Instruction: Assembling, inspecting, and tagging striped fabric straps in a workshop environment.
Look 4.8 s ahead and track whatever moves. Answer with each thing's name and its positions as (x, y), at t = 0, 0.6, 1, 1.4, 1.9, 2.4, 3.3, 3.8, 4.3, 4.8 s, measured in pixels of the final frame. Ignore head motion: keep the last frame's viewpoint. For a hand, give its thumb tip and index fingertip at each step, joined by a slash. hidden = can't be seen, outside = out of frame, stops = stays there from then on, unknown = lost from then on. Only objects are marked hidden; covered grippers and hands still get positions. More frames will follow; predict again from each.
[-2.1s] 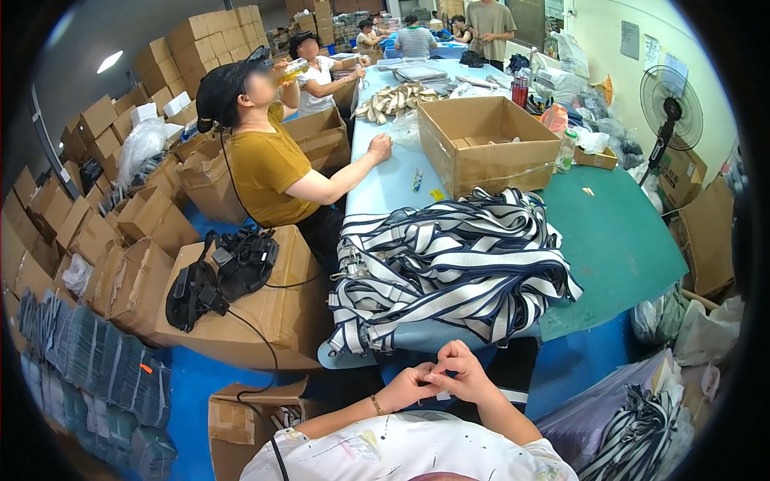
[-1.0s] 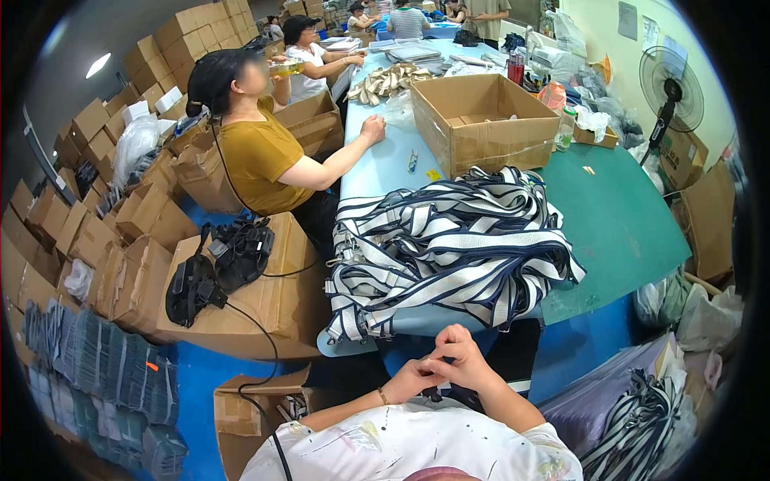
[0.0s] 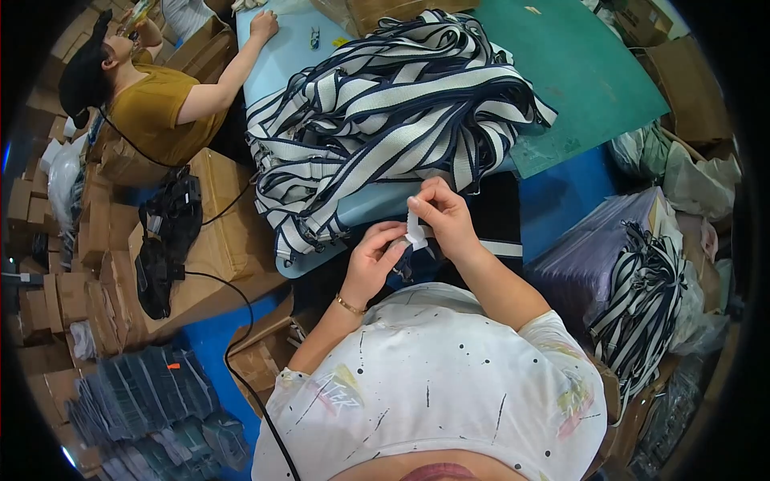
navy and white striped strap: (491, 248) (484, 252) (502, 259) (438, 280) (408, 279) (351, 321) (292, 374) hidden hidden hidden
white paper tag: (415, 232) (406, 252) (408, 243) (411, 280) (350, 287) (274, 366) hidden hidden hidden hidden
navy and white striped strap: hidden hidden hidden hidden hidden hidden hidden hidden (381, 161) (429, 219)
left hand: (402, 245)/(406, 230) (406, 246)/(409, 244) (416, 255)/(420, 247) (412, 302)/(421, 279) (360, 303)/(365, 288) (280, 365)/(280, 362) (306, 396)/(304, 394) (350, 276)/(350, 267) (315, 219)/(304, 202) (407, 279)/(408, 259)
right hand: (411, 204)/(414, 207) (385, 238)/(393, 232) (405, 230)/(398, 214) (440, 290)/(430, 279) (467, 286)/(461, 265) (432, 294)/(409, 273) (332, 317)/(312, 316) (408, 204)/(400, 195) (387, 211)/(379, 202) (429, 211)/(408, 177)

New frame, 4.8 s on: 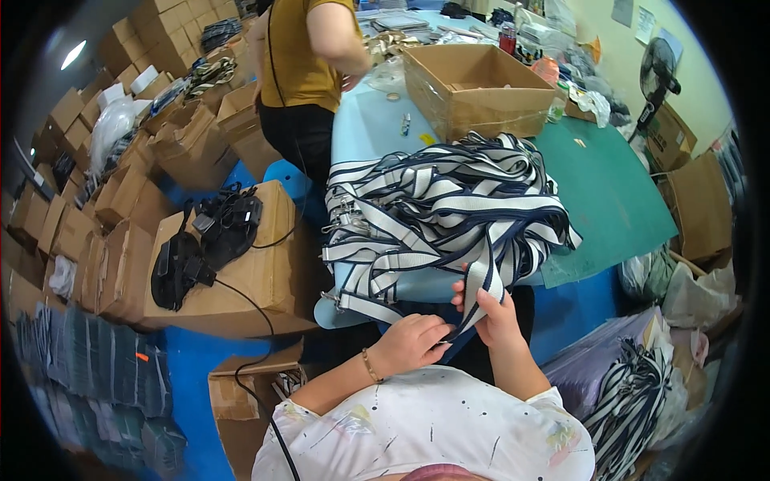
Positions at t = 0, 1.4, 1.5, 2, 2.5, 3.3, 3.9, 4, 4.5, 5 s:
navy and white striped strap: (474, 301) (466, 305) (449, 304) (518, 344) (518, 336) (438, 352) (491, 339) (497, 334) (464, 307) (451, 340)
left hand: (443, 346)/(450, 329) (444, 286)/(465, 288) (459, 289)/(471, 291) (435, 298)/(472, 323) (433, 361)/(432, 353) (434, 362)/(437, 350) (442, 342)/(443, 324) (450, 377)/(466, 358) (420, 323)/(433, 304) (432, 333)/(446, 329)
right hand: (482, 292)/(466, 265) (446, 398)/(410, 379) (425, 400)/(400, 389) (508, 379)/(507, 360) (625, 290)/(620, 283) (450, 361)/(440, 334) (506, 361)/(500, 322) (497, 347)/(494, 318) (471, 316)/(509, 276) (462, 359)/(461, 323)

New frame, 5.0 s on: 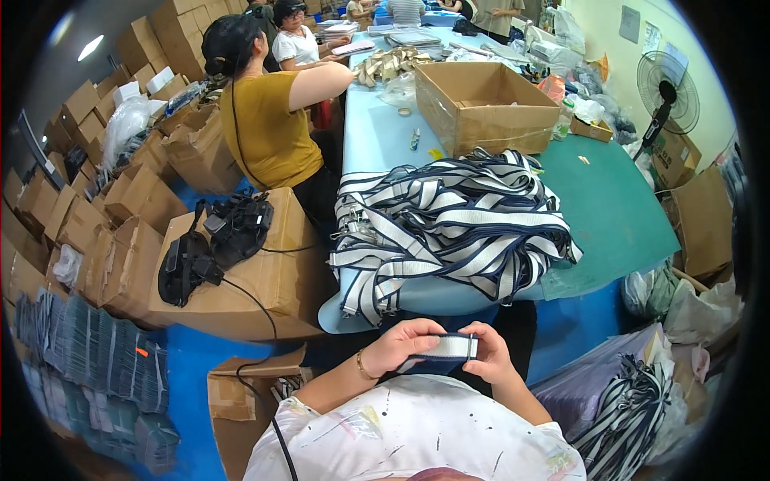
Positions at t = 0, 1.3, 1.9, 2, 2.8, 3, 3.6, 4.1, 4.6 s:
navy and white striped strap: (451, 348) (494, 345) (490, 358) (481, 359) (524, 345) (527, 351) (519, 366) (467, 368) (458, 373)
left hand: (433, 340)/(447, 337) (449, 353)/(451, 332) (457, 370)/(470, 328) (463, 371)/(479, 324) (436, 362)/(443, 347) (429, 372)/(441, 355) (415, 388)/(435, 376) (431, 379)/(442, 376) (436, 374)/(448, 369)
right hand: (462, 367)/(462, 332) (531, 319)/(542, 299) (493, 366)/(497, 335) (462, 375)/(469, 341) (617, 332)/(607, 315) (628, 328)/(613, 312) (620, 328)/(599, 306) (462, 382)/(466, 351) (438, 392)/(445, 360)

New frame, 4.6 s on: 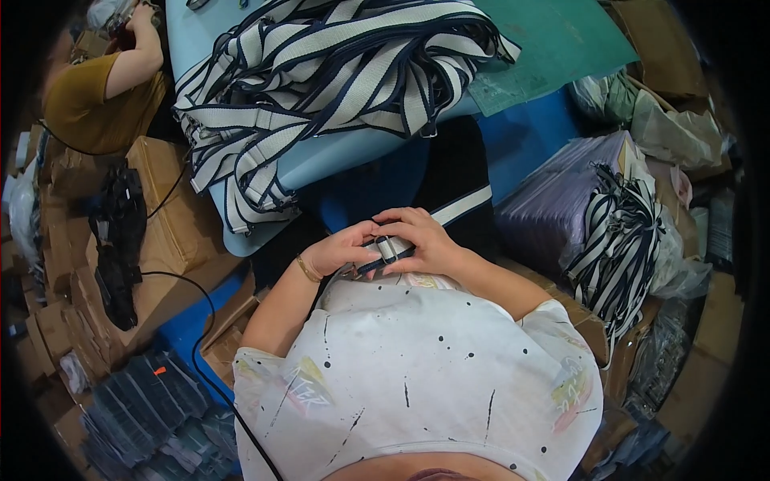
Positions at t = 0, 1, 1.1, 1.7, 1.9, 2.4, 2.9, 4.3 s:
navy and white striped strap: (403, 240) (432, 208) (432, 209) (414, 219) (419, 219) (408, 214) (407, 217) (410, 192)
left hand: (376, 252)/(390, 237) (380, 248)/(384, 239) (378, 244)/(381, 238) (353, 263)/(361, 255) (357, 264)/(365, 256) (358, 264)/(365, 252) (358, 263)/(366, 249) (368, 221)/(368, 202)
right hand: (388, 274)/(378, 232) (401, 235)/(395, 220) (403, 231)/(396, 216) (495, 93)/(486, 75) (495, 7)/(490, 1) outside outside (419, 229)/(411, 222)

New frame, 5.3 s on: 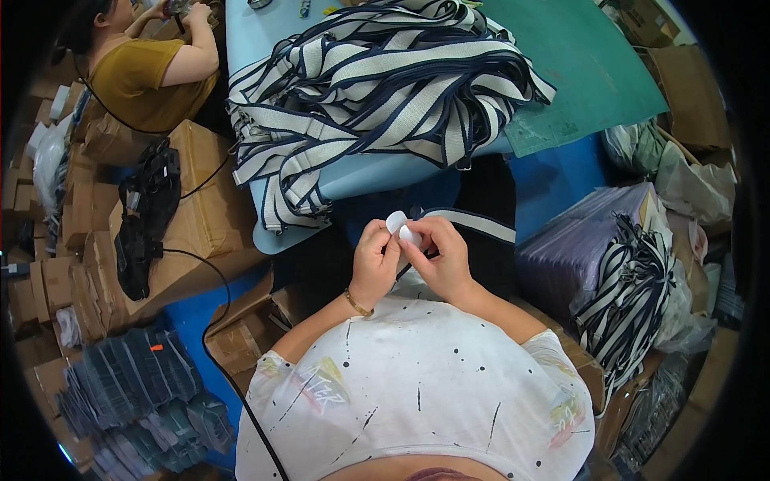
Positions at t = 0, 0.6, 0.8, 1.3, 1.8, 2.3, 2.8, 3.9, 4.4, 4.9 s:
navy and white striped strap: (451, 218) (450, 221) (453, 221) (457, 221) (461, 224) (460, 226) (461, 229) (457, 236) (457, 239) (459, 228)
white paper tag: (401, 227) (397, 225) (401, 230) (402, 231) (407, 241) (398, 241) (408, 244) (432, 250) (431, 256) (419, 252)
left hand: (398, 238)/(400, 236) (394, 233)/(396, 228) (396, 234)/(402, 218) (393, 237)/(401, 220) (396, 248)/(408, 233) (392, 244)/(391, 232) (399, 253)/(407, 241) (425, 255)/(427, 242) (421, 256)/(429, 243) (406, 252)/(419, 241)
right hand: (405, 243)/(411, 228) (405, 239)/(402, 234) (405, 236)/(401, 232) (404, 238)/(399, 236) (403, 244)/(401, 246) (400, 242)/(396, 247) (408, 244)/(401, 247) (433, 243)/(431, 245) (434, 245)/(428, 247) (421, 247)/(417, 243)

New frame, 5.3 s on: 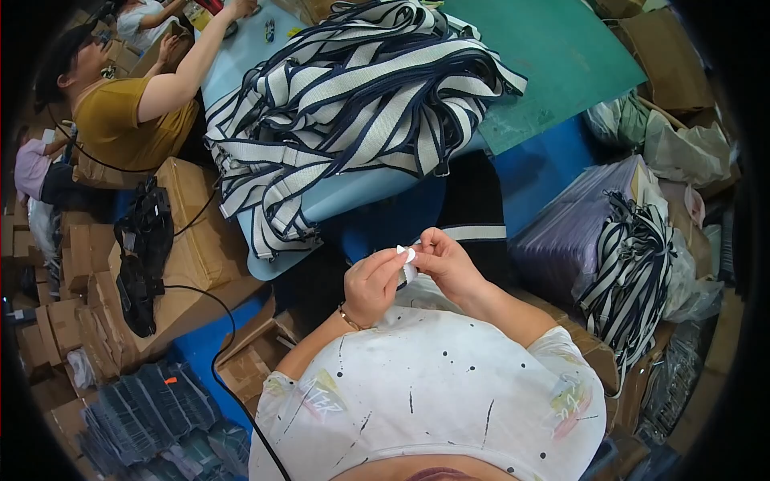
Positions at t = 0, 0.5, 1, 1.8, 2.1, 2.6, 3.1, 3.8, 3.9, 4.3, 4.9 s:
navy and white striped strap: (455, 234) (454, 233) (460, 249) (475, 253) (466, 257) (470, 263) (456, 260) (421, 285) (419, 287) (421, 295) (419, 282)
white paper tag: (407, 261) (394, 261) (403, 285) (407, 294) (404, 291) (398, 299) (400, 291) (396, 282) (397, 289) (400, 295) (401, 279)
left hand: (397, 265)/(404, 256) (383, 261)/(387, 255) (393, 278)/(395, 272) (398, 302)/(406, 290) (394, 296)/(398, 287) (407, 311)/(416, 294) (390, 301)/(391, 290) (399, 287)/(395, 274) (398, 287)/(394, 279) (398, 299)/(400, 293) (388, 284)/(391, 274)
right hand: (411, 257)/(421, 247) (411, 255)/(405, 244) (407, 273)/(409, 269) (403, 277)/(406, 273) (401, 274)/(403, 275) (396, 286)/(398, 281) (394, 276)/(395, 274) (389, 260)/(388, 261) (389, 266)/(389, 266) (388, 270)/(390, 270) (397, 247)/(397, 251)

